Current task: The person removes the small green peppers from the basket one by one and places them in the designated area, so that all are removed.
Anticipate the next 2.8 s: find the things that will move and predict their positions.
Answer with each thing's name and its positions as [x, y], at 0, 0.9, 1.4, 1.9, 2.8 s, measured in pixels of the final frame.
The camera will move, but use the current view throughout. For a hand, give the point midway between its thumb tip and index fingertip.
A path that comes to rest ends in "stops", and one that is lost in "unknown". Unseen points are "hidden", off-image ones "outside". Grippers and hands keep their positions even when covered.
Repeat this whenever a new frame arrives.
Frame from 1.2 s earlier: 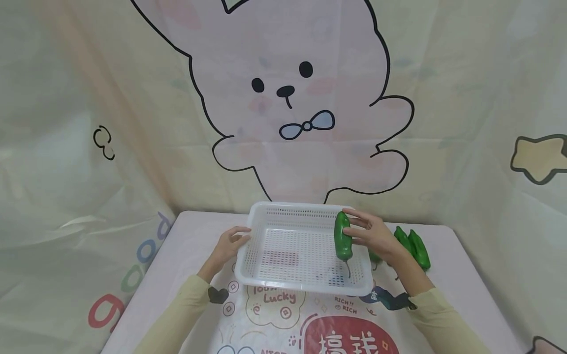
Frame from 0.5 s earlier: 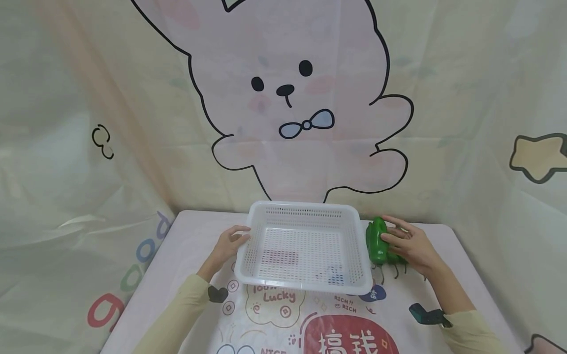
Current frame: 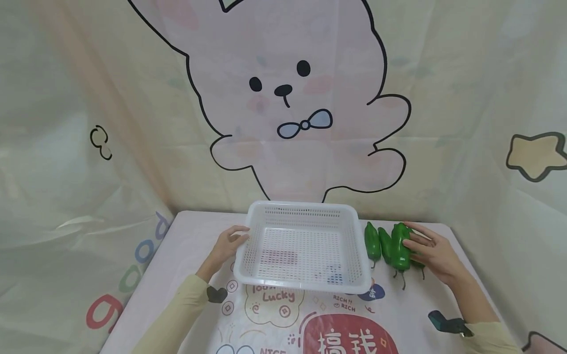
small green pepper: [400, 248] [441, 255] [437, 249] stops
right hand: [410, 235] [448, 242] [442, 237] [437, 238] [439, 242]

